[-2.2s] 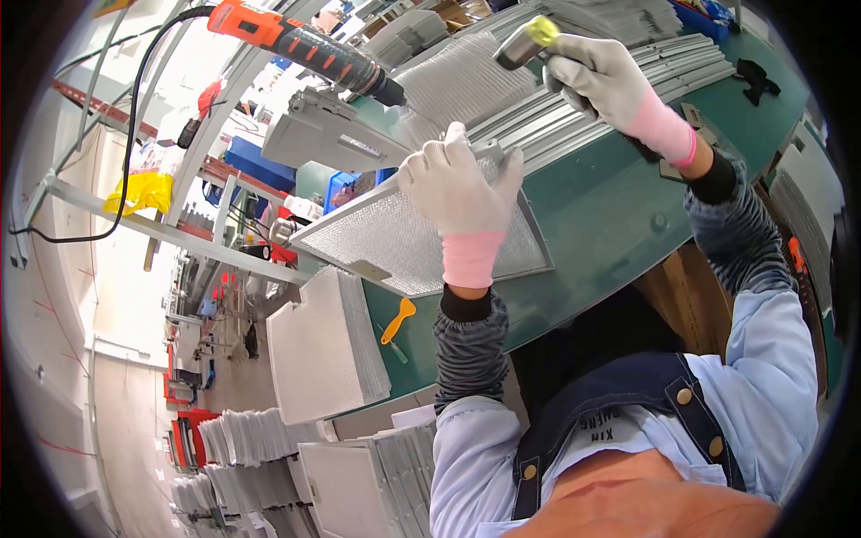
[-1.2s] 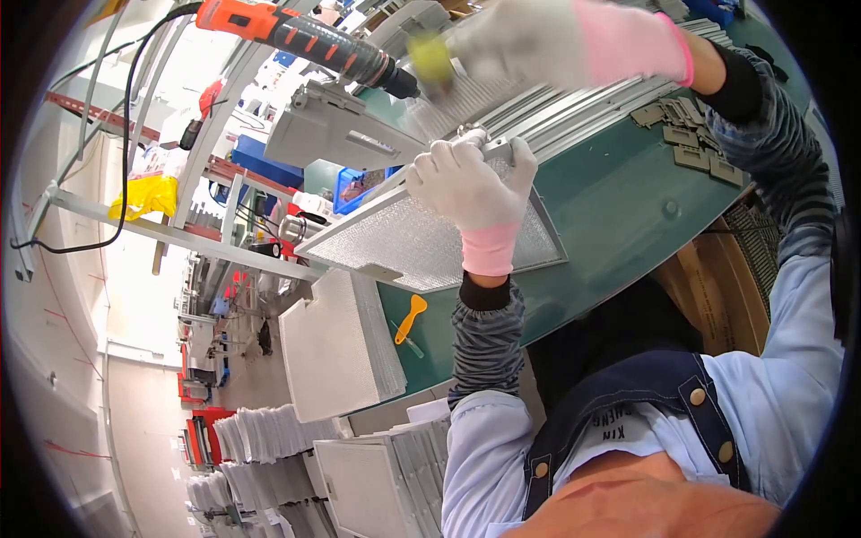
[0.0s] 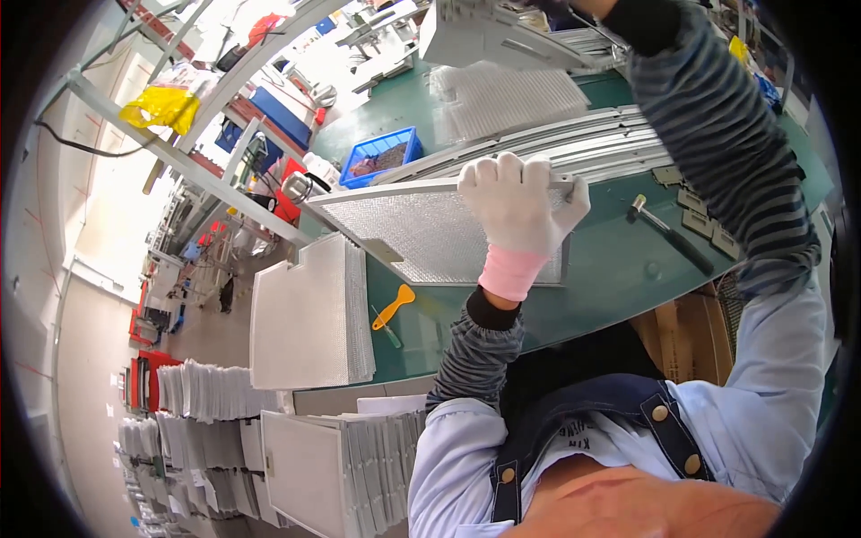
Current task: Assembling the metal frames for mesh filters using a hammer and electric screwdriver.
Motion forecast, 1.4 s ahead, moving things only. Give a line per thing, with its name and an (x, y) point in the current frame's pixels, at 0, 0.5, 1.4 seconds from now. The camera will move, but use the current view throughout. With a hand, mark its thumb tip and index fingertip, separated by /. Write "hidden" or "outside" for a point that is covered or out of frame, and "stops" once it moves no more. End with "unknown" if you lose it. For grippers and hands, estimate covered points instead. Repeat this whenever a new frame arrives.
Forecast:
orange and black electric screwdriver with gray feeder: (538, 7) (530, 17) (498, 60)
left hand: (570, 178)/(547, 180) (564, 168)/(543, 157) (564, 169)/(553, 155)

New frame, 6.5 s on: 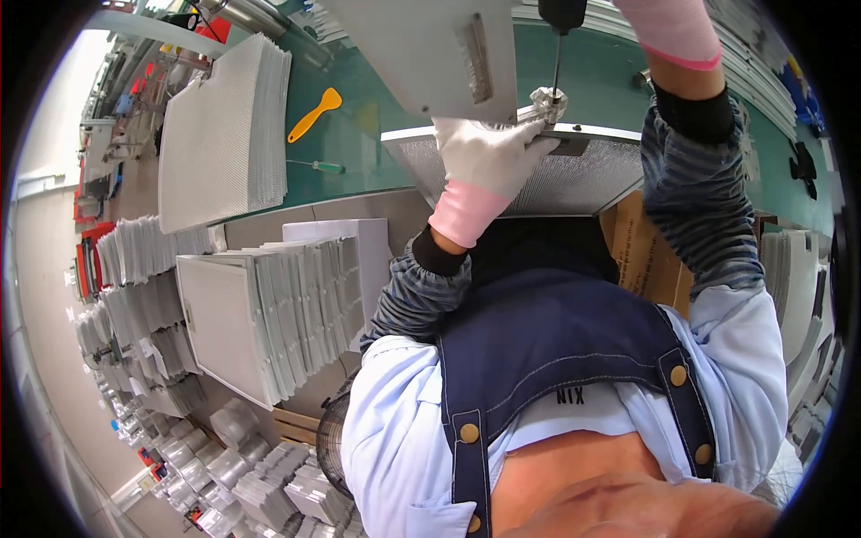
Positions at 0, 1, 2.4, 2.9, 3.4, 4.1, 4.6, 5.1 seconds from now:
aluminum-framed mesh filter: (531, 175) (541, 153) (534, 71) (552, 74) (554, 27) (225, 319) (200, 312) (200, 312)
left hand: (553, 141)/(537, 120) (439, 125)/(418, 123) outside (296, 108)/(270, 86) (332, 146)/(314, 125) (246, 391)/(255, 394) (234, 67)/(209, 62) (221, 53)/(200, 61)

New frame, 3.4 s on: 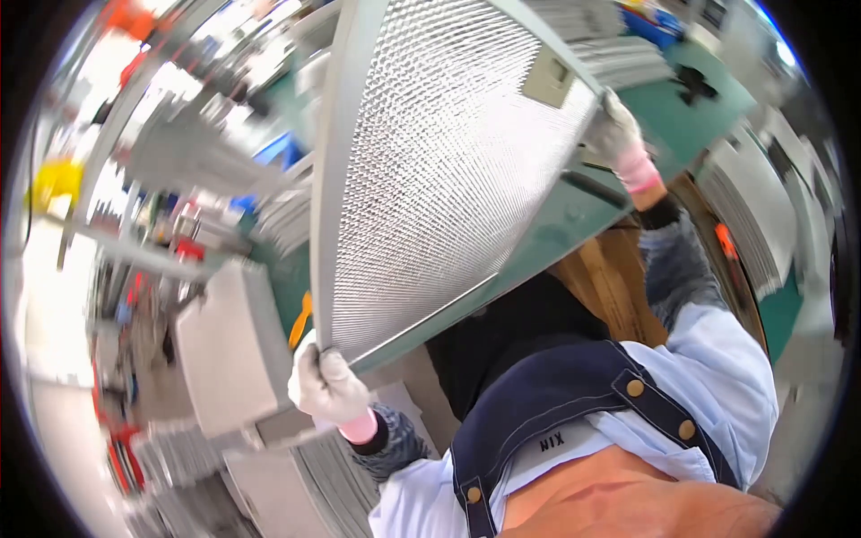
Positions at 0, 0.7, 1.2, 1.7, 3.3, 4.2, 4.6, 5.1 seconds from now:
aluminum-framed mesh filter: (437, 182) (282, 489) (269, 490) stops
flat notched mesh sheet: (222, 352) (222, 352) (222, 352) (227, 349) (445, 263) (462, 281) (463, 276) (464, 270)
corrugated notched mesh sheet: hidden (377, 69) (377, 69) hidden outside (466, 270) stops
left hand: (324, 347)/(307, 332) outside (226, 284)/(203, 279) (210, 268)/(193, 276) (335, 250)/(342, 238) (346, 237)/(357, 222) (348, 233)/(355, 219) (355, 243)/(355, 231)
right hand: (614, 96)/(583, 90) (503, 184)/(495, 180) (458, 114)/(458, 111) (408, 119)/(380, 87) outside (519, 208)/(499, 195) (522, 205)/(502, 194) (527, 217)/(516, 205)

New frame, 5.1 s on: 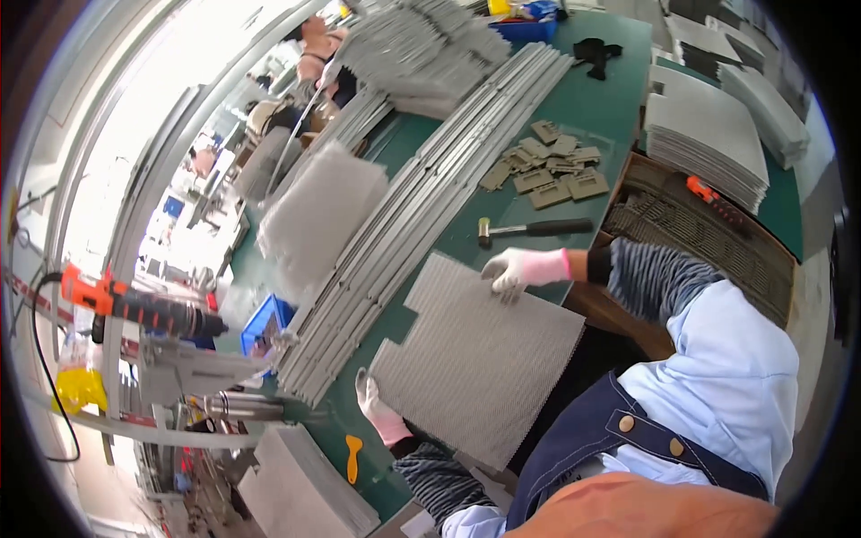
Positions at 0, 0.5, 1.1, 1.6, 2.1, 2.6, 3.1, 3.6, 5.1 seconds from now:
flat notched mesh sheet: (706, 118) (706, 118) (696, 110) (694, 121) (563, 207) (472, 364) (474, 361) (479, 362) (500, 397)
left hand: (367, 381)/(363, 370) (358, 379)/(355, 366) (356, 384)/(352, 370) (354, 387)/(351, 373) (358, 379)/(352, 366) (350, 383)/(364, 365) (368, 373)/(361, 359) (366, 374)/(360, 359) (389, 426)/(372, 411)
right hand: (499, 288)/(485, 282) (703, 148)/(694, 108) (702, 139)/(700, 115) (698, 140)/(693, 108) (629, 95)/(609, 74) (493, 278)/(481, 264) (496, 271)/(483, 263) (499, 268)/(486, 260) (492, 291)/(486, 292)

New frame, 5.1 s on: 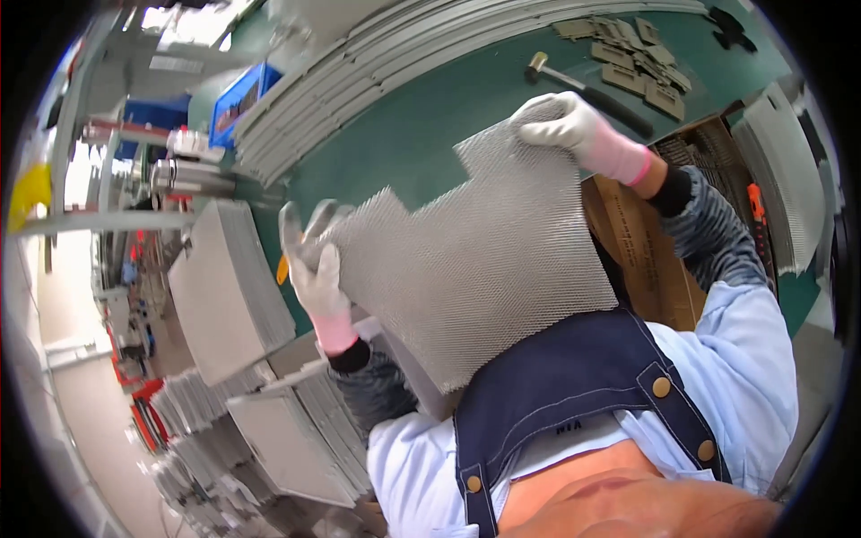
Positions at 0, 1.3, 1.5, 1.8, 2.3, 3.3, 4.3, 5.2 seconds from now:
flat notched mesh sheet: (478, 256) (481, 235) (478, 246) (471, 251) (467, 250) (475, 246) (473, 246) (464, 247)
gray-beige plastic latch: hidden (436, 91) (413, 145) (415, 141) (420, 152) (429, 167) stops
left hand: (331, 240)/(318, 216) (449, 183)/(434, 139) (445, 192)/(441, 147) (445, 188)/(445, 147) (405, 186)/(403, 180) (394, 183)/(399, 176) (364, 206)/(328, 192) (332, 221)/(347, 217)
right hand: (521, 131)/(511, 129) (451, 89)/(427, 77) (432, 145)/(423, 138) (419, 134)/(405, 130) (431, 146)/(412, 148) (435, 158)/(422, 161) (422, 179)/(406, 152) (437, 187)/(429, 172)

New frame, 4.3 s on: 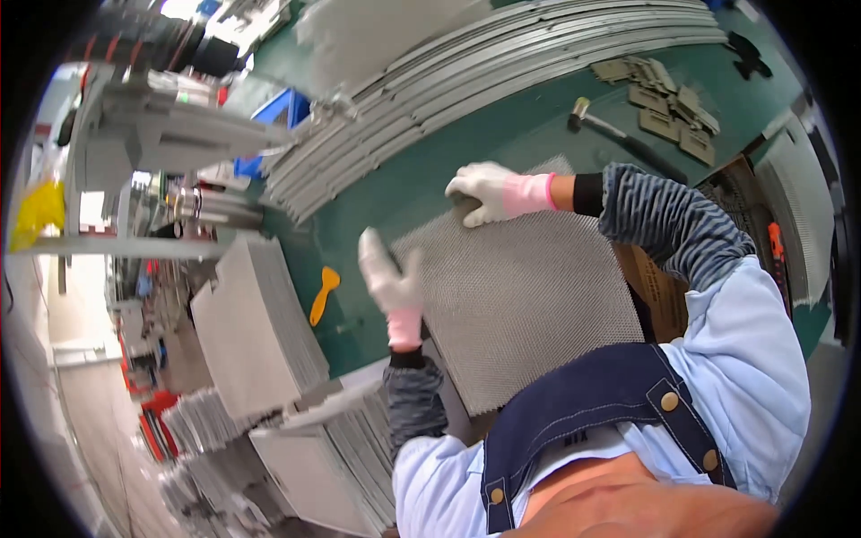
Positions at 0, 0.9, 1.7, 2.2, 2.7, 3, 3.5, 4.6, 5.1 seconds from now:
flat notched mesh sheet: (518, 289) (515, 297) (533, 286) (517, 288) (510, 295) (516, 287) (512, 277) (512, 338) (486, 354)
gray-beige plastic latch: (471, 206) (484, 214) (504, 188) (489, 207) (488, 218) (477, 234) (480, 215) (516, 245) (500, 274)
long aluminum frame strip: hidden hidden hidden hidden hidden hidden (455, 92) (342, 284) (362, 283)
left hand: (411, 244)/(374, 227) (383, 263)/(397, 258) (506, 211)/(495, 205) (450, 222)/(449, 206) (455, 226)/(454, 219) (360, 263)/(358, 230) (371, 266)/(367, 245) (385, 296)/(387, 271) (382, 308)/(374, 288)
right hand: (470, 219)/(454, 190) (492, 235)/(483, 217) (516, 202)/(521, 193) (533, 190)/(537, 181) (501, 235)/(501, 217) (482, 242)/(473, 224) (599, 44)/(585, 36) (409, 272)/(401, 259) (420, 276)/(409, 258)

